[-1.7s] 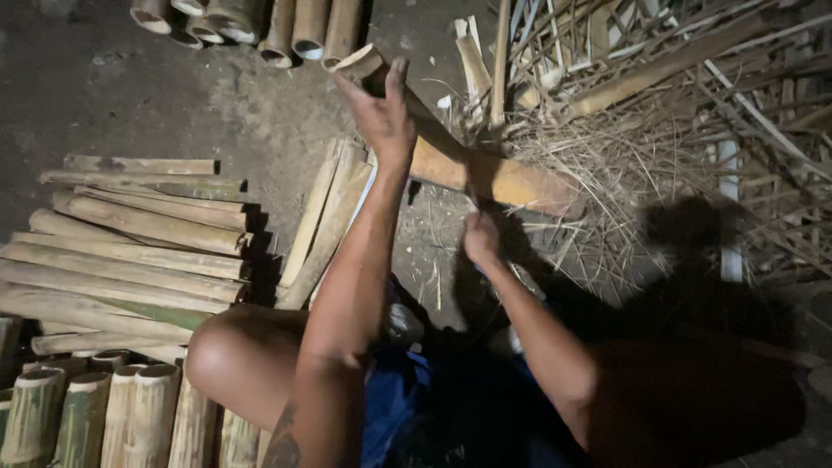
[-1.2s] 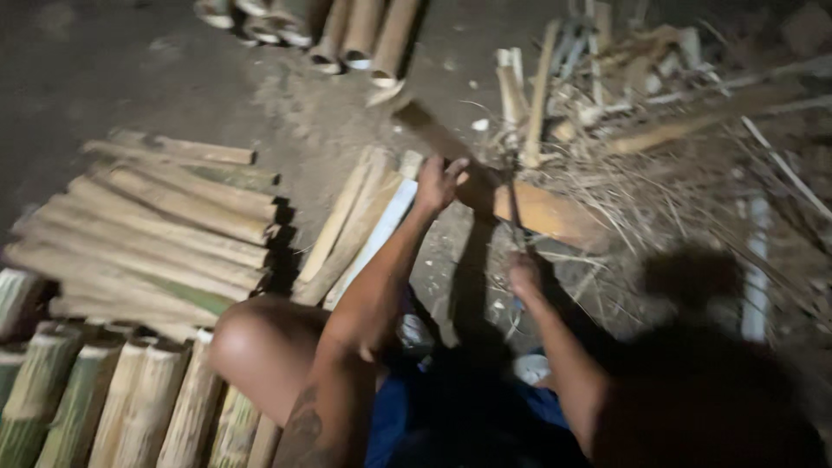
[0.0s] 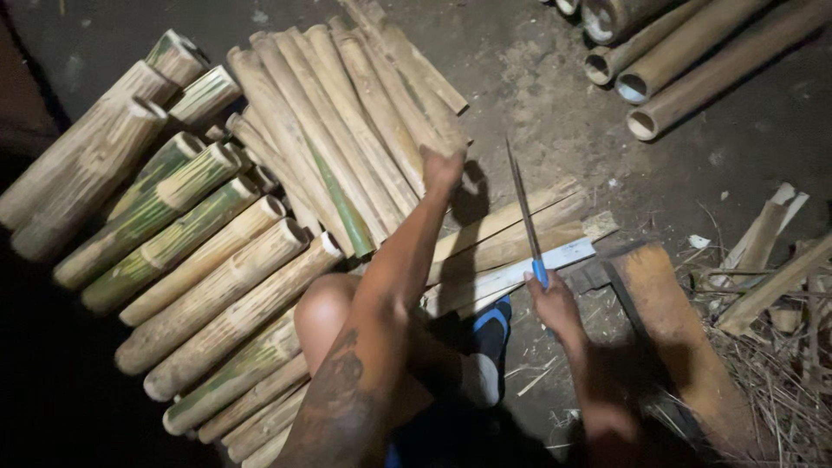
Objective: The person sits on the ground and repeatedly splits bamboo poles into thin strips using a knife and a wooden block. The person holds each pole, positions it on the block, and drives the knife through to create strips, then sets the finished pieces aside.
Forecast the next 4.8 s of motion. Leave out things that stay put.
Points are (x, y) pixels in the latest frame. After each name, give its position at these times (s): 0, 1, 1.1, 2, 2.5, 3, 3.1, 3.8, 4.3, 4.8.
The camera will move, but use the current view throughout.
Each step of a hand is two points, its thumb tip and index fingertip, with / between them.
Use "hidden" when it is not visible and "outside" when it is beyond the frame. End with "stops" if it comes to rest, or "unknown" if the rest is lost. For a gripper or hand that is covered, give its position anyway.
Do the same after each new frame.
knife with blue handle: (525, 214) (580, 223) (602, 227) outside outside outside outside outside outside outside
tan bamboo slat: (400, 94) (411, 117) stops
wide curved bamboo slat: (507, 242) (520, 204) (538, 196) outside outside outside outside outside outside outside
left hand: (465, 151)/(426, 151) (518, 224)/(503, 199) (536, 211)/(517, 184) outside outside outside outside outside outside outside
right hand: (528, 274)/(537, 277) (565, 293)/(571, 305) (583, 301)/(590, 307) outside outside outside outside outside outside outside

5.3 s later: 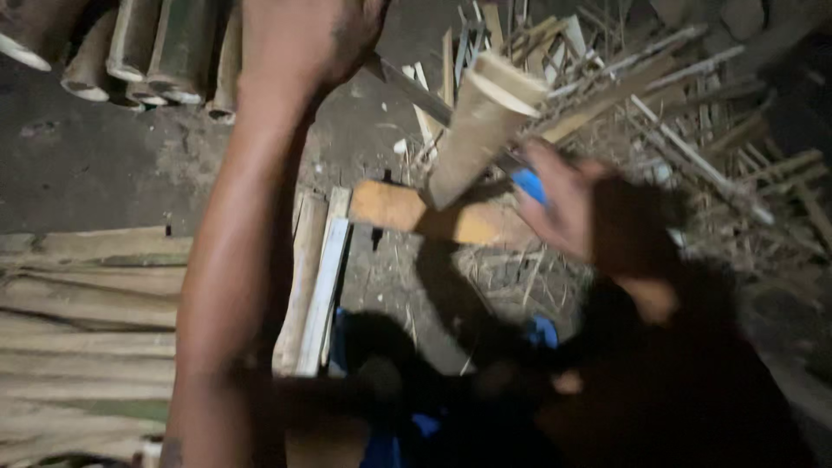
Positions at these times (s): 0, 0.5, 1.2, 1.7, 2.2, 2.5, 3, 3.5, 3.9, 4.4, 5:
knife with blue handle: (439, 110) (451, 151) (440, 177) (430, 216) (416, 219) (426, 226) (449, 234) (425, 152) (430, 207) (464, 214) (475, 227)
wide curved bamboo slat: (478, 130) (510, 133) (433, 152) (389, 167) (326, 189) (365, 160) (400, 153) (359, 186) (382, 172) (393, 189) (403, 201)
thin yellowish bamboo strip: hidden hidden hidden (401, 152) (363, 169) (389, 150) (491, 143) (628, 135) stops
left hand: (385, 20)/(347, 18) (416, 96)/(392, 95) (407, 135)/(392, 139) (347, 126)/(362, 108) (243, 157)/(256, 127) (329, 115)/(325, 92) (411, 133)/(388, 107) (305, 166)/(283, 136) (355, 145)/(342, 112) (344, 157)/(345, 143) (371, 168)/(363, 165)
right hand: (514, 195)/(517, 182) (515, 202)/(516, 171) (457, 222)/(461, 204) (428, 267)/(433, 239) (403, 283)/(412, 275) (418, 264)/(442, 246) (448, 247)/(457, 235) (451, 224)/(459, 210) (451, 247)/(462, 234) (488, 259)/(501, 243) (486, 274)/(490, 269)

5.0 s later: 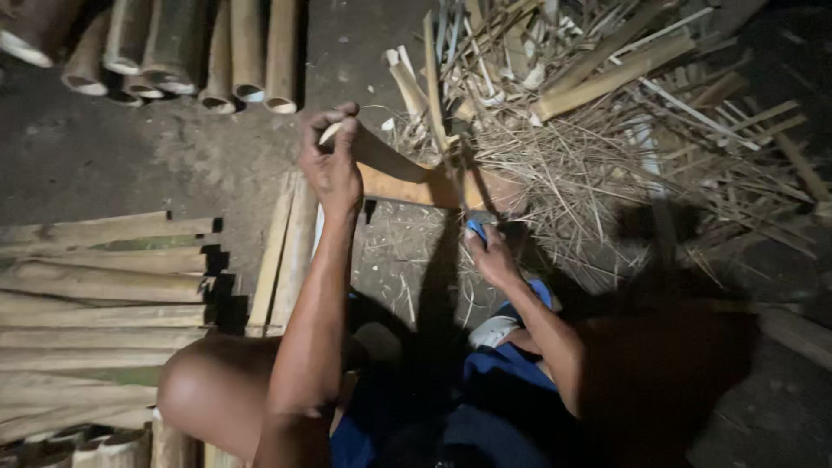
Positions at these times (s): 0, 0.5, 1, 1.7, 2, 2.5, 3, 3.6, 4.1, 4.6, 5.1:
knife with blue handle: (462, 189) (393, 157) (402, 162) (400, 169) (443, 198) (403, 174) (428, 191) (403, 163) (445, 209) (464, 223) (450, 205)
wide curved bamboo slat: (383, 156) (374, 161) (368, 157) (371, 144) (376, 158) (371, 145) (378, 160) (373, 150) (374, 151) (352, 111) (372, 146)
left hand: (349, 123)/(341, 119) (373, 147)/(361, 143) (360, 143)/(354, 140) (356, 115)/(349, 108) (341, 121)/(337, 113) (371, 130)/(357, 120) (364, 133)/(350, 123) (359, 122)/(349, 128) (352, 115)/(298, 106) (367, 128)/(336, 116) (387, 149)/(377, 144)
right hand: (472, 234)/(477, 230) (430, 221)/(427, 237) (431, 231)/(435, 218) (430, 226)/(430, 219) (449, 225)/(454, 227) (438, 228)/(436, 240) (446, 229)/(449, 241) (426, 214)/(428, 227) (457, 232)/(461, 244) (469, 248)/(469, 268) (455, 239)/(455, 252)

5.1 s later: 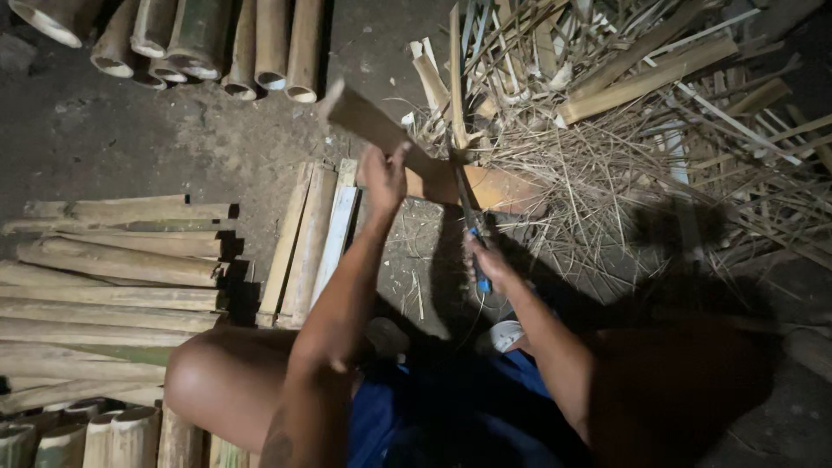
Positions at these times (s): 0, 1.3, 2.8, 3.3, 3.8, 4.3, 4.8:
knife with blue handle: (465, 202) (451, 195) (450, 182) (384, 170) (306, 214) (293, 229) (293, 234)
wide curved bamboo slat: (390, 138) (385, 164) (367, 140) (266, 107) (172, 187) (163, 230) (145, 217)
left hand: (406, 142)/(396, 136) (304, 113)/(326, 123) (358, 123)/(324, 118) (304, 150)/(296, 153) (254, 223)/(249, 222) (241, 241)/(238, 243) (288, 255)/(275, 254)
right hand: (468, 237)/(467, 250) (460, 224)/(466, 228) (461, 219)/(464, 230) (416, 213)/(421, 230) (356, 244)/(367, 257) (349, 257)/(361, 271) (345, 274)/(360, 276)

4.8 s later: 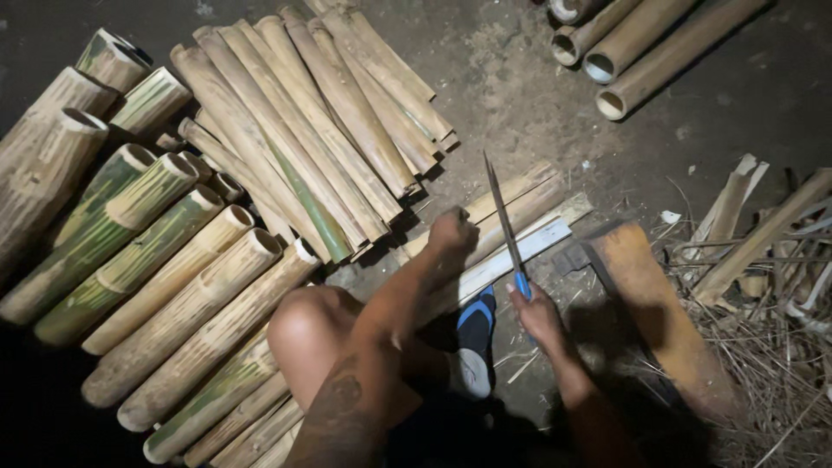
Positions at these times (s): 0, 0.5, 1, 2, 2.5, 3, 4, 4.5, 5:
knife with blue handle: (503, 218) (516, 212) (636, 191) outside outside outside outside outside outside
brownish bamboo slat: (501, 224) (491, 224) (552, 145) outside outside outside outside outside outside
left hand: (471, 221)/(461, 209) (458, 230)/(450, 211) (565, 172)/(558, 149) (815, 438)/outside (819, 443)/outside outside (795, 369)/outside unknown
right hand: (510, 287)/(517, 300) (517, 284)/(524, 295) (596, 301)/(596, 307) outside outside outside outside outside outside

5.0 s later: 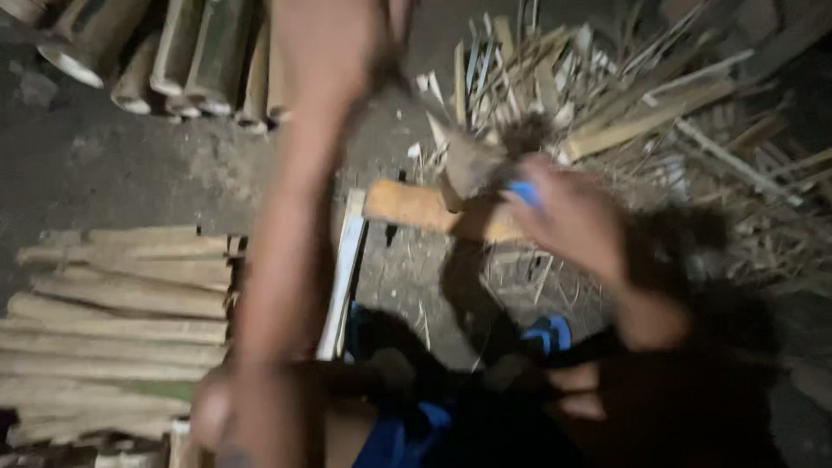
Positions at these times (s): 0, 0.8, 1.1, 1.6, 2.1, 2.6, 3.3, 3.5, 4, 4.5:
knife with blue handle: (449, 124) (443, 144) (438, 174) (439, 194) (455, 216) (449, 200) (460, 219) (450, 209) (438, 157) (453, 222)
brownish bamboo slat: (471, 162) (477, 142) (448, 169) (464, 187) (430, 165) (405, 164) (436, 143) (403, 173) (399, 140) (419, 145)
splintered bamboo strip: hidden hidden hidden hidden (463, 148) (446, 146) (462, 153) (467, 155) (484, 122) (504, 139)
left hand: (407, 3)/(368, 20) (411, 60)/(395, 48) (416, 124)/(393, 146) (417, 122)/(397, 128) (409, 141)/(415, 130) (369, 120)/(377, 108) (432, 117)/(404, 84) (372, 134)/(339, 103) (390, 112)/(358, 80) (421, 121)/(400, 87)
right hand: (515, 203)/(525, 189) (515, 217)/(524, 197) (484, 225)/(479, 198) (483, 233)/(484, 210) (466, 240)/(468, 216) (456, 251)/(467, 232) (463, 238)/(466, 234) (452, 248)/(453, 241) (464, 215)/(468, 199) (459, 239)/(454, 213)

